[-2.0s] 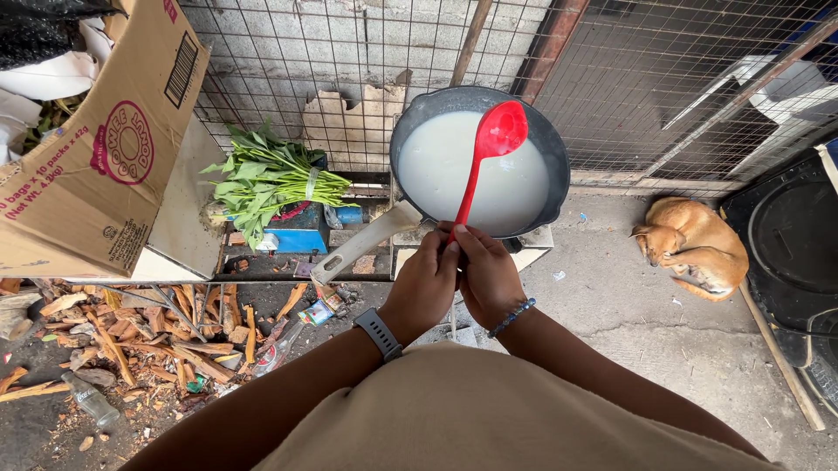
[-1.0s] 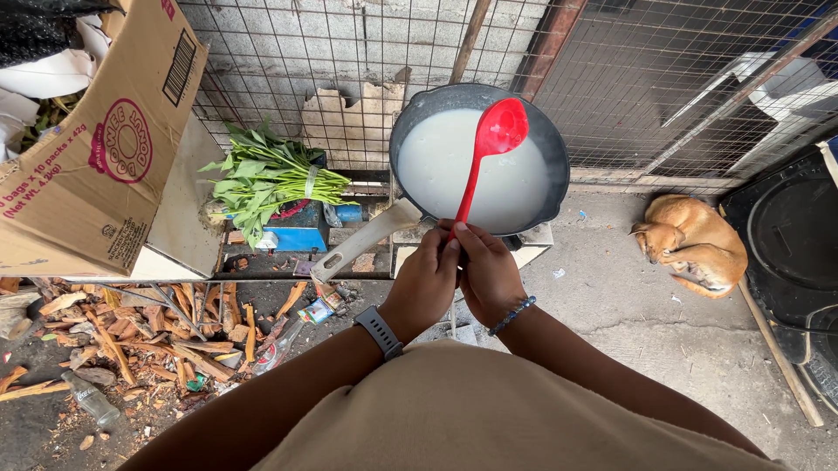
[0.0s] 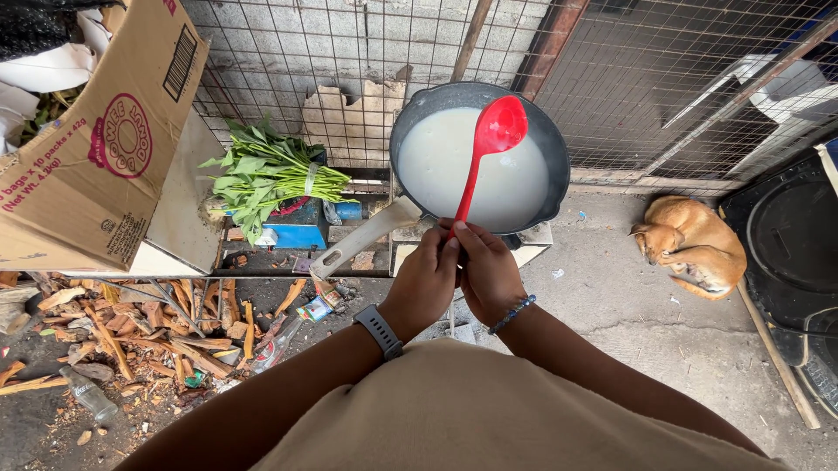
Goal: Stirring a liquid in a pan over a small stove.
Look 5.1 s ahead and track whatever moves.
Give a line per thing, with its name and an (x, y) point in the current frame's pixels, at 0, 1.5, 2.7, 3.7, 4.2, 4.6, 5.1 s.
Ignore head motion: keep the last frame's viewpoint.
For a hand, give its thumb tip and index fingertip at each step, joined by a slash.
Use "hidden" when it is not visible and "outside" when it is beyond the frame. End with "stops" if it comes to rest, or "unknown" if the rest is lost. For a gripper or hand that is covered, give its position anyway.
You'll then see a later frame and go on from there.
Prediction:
red plastic ladle: (475, 165) (476, 167) (488, 164) (480, 167) (491, 163) (509, 160) (506, 154)
right hand: (462, 225)/(440, 227) (465, 226)/(446, 226) (537, 189)/(531, 205) (470, 235)/(445, 231) (479, 234)/(448, 225) (495, 226)/(477, 218) (497, 224)/(479, 216)

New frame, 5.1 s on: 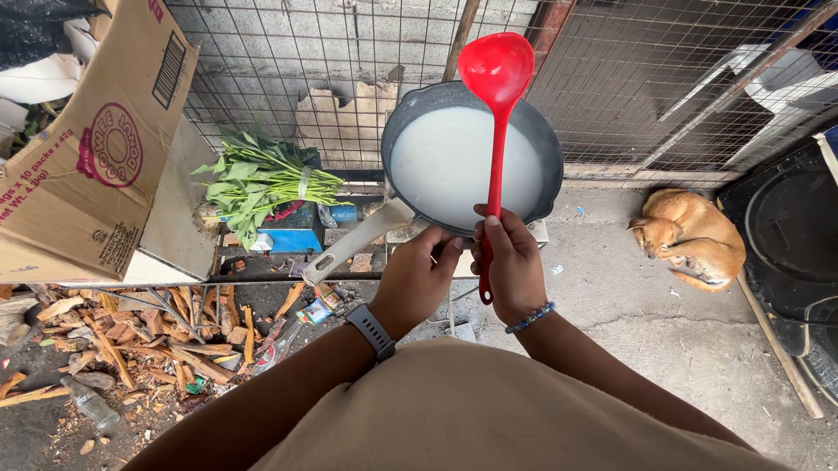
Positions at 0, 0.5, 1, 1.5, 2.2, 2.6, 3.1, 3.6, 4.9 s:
red plastic ladle: (499, 147) (472, 177) (478, 187) (490, 190) (612, 141) (639, 127) (636, 276) hidden hidden
left hand: (461, 243)/(456, 253) (460, 243)/(457, 250) (457, 243)/(454, 251) (455, 243)/(448, 253) (461, 249)/(453, 256) (470, 253)/(460, 244) (492, 264)/(483, 256) (509, 277)/(501, 256) (505, 283)/(500, 256)
right hand: (492, 217)/(474, 210) (483, 227)/(458, 229) (484, 227)/(462, 236) (498, 228)/(476, 234) (593, 212)/(563, 213) (613, 209)/(582, 207) (631, 306)/(622, 309) (644, 379)/(641, 377) outside

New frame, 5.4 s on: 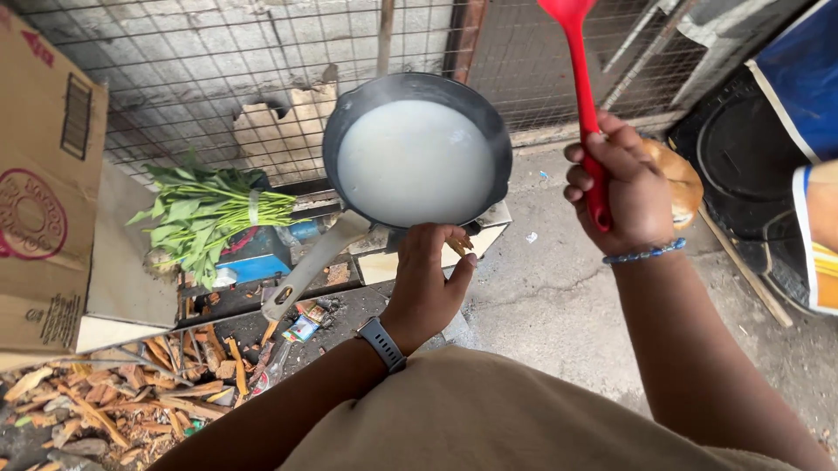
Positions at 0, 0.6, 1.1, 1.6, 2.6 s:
red plastic ladle: (581, 76) (544, 44) (532, 50) (491, 93) (489, 103)
left hand: (472, 259)/(460, 235) (466, 253)/(451, 227) (461, 233)/(448, 209) (452, 111)/(462, 43) (434, 85)/(431, 28)
right hand: (596, 141)/(590, 122) (569, 149)/(561, 110) (559, 172)/(553, 127) (524, 222)/(523, 171) (520, 223)/(516, 176)

